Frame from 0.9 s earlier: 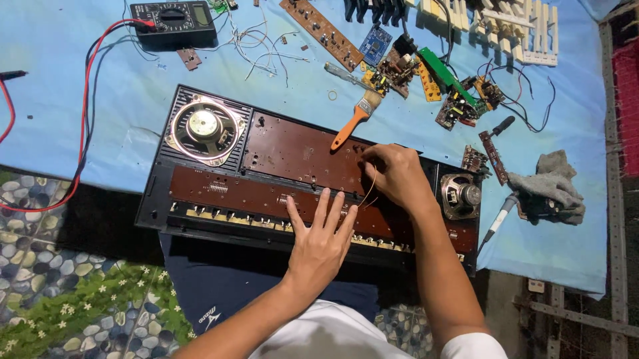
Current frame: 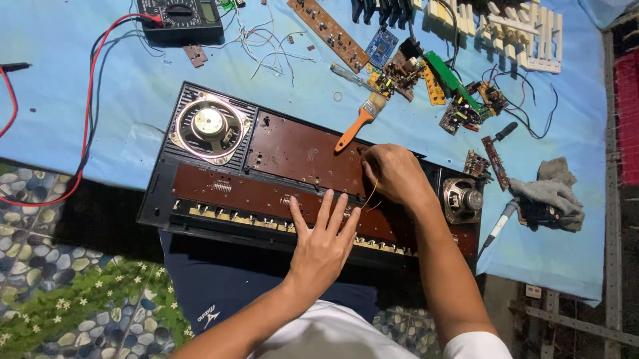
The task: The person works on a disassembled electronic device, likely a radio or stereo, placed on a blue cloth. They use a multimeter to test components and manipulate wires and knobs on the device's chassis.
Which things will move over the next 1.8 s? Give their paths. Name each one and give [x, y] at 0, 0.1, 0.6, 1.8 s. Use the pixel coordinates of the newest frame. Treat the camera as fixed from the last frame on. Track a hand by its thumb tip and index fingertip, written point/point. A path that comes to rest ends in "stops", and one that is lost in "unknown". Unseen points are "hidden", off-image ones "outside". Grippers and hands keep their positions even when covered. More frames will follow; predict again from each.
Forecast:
thin yellow wire: [374, 188] [373, 188] [378, 186] [376, 171]
right hand: [369, 164]/[372, 160] [368, 165]/[371, 161] [374, 189]/[367, 167] [367, 206]/[371, 202]

